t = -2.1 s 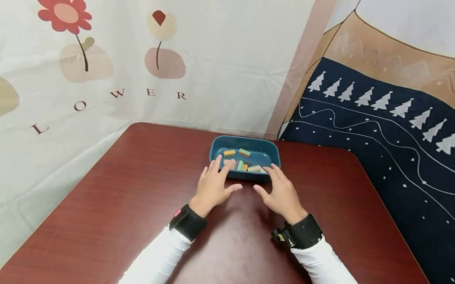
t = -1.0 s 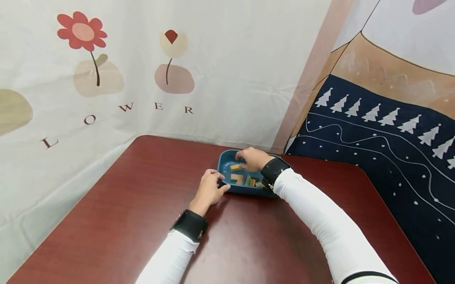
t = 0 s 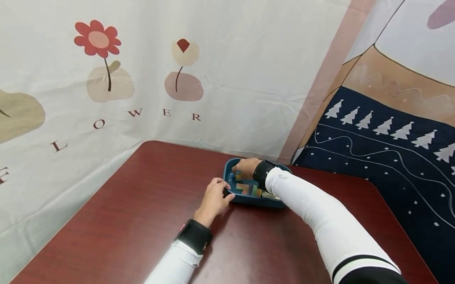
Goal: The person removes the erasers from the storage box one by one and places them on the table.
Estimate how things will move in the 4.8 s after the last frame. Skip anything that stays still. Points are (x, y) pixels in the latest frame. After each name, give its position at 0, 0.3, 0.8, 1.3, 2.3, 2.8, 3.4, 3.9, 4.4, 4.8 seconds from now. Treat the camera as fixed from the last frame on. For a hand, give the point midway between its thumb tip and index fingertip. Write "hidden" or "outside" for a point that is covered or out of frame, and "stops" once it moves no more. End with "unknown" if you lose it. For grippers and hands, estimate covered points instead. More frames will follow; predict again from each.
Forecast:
yellow and green striped eraser: (238, 177) (237, 177) (237, 177) (239, 174) (241, 180) (236, 211) (230, 225) stops
right hand: (237, 178) (236, 179) (236, 178) (236, 174) (240, 183) (237, 208) (233, 222) (234, 225) (236, 224) (237, 221)

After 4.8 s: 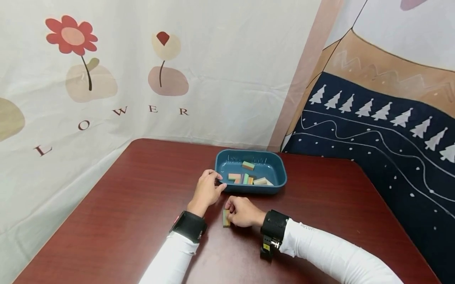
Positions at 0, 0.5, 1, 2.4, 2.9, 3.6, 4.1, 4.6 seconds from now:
orange and green striped eraser: (248, 166) (248, 166) hidden (249, 162) (247, 161) (244, 160) (244, 154) (248, 158)
right hand: (230, 211) (226, 194) (245, 164) (249, 160) (245, 162) (244, 161) (243, 156) (247, 158)

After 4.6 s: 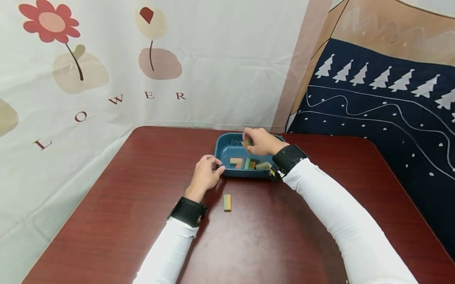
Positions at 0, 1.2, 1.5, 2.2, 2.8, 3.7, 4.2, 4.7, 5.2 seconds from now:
orange and green striped eraser: (247, 144) (242, 190) (241, 198) (236, 203) stops
right hand: (246, 144) (244, 188) (244, 197) (237, 200) (237, 200) (241, 188) (251, 159) (250, 154) (246, 163)

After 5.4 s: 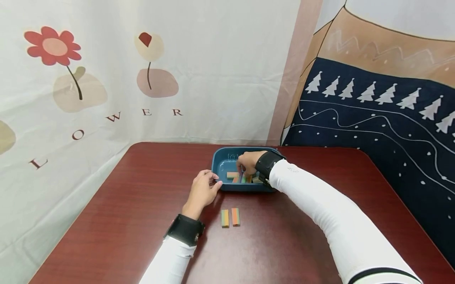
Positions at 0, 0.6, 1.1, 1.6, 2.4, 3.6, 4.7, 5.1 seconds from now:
purple and green striped eraser: (242, 177) (242, 178) (242, 178) (243, 171) (246, 185) (248, 215) stops
right hand: (243, 177) (242, 180) (243, 178) (240, 171) (244, 181) (247, 210) (245, 210) (245, 202)

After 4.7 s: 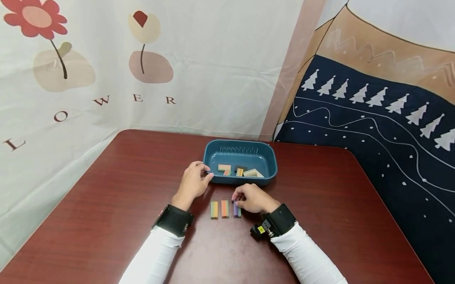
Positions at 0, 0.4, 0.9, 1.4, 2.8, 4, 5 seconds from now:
peach and green striped eraser: (224, 168) (224, 168) (224, 168) (224, 168) (222, 169) (229, 157) (246, 173)
right hand: (236, 203) (236, 196) (240, 165) (230, 155) (217, 172) (229, 160) (245, 174)

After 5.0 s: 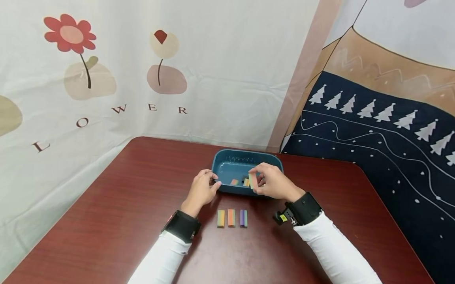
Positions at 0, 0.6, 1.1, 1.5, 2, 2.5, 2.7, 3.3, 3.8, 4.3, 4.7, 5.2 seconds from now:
peach and green striped eraser: (254, 181) (255, 203) (254, 211) (253, 215) stops
right hand: (253, 182) (255, 206) (254, 215) (253, 218) (254, 218) (254, 212) (254, 202) (258, 173) (259, 178) (261, 184) stops

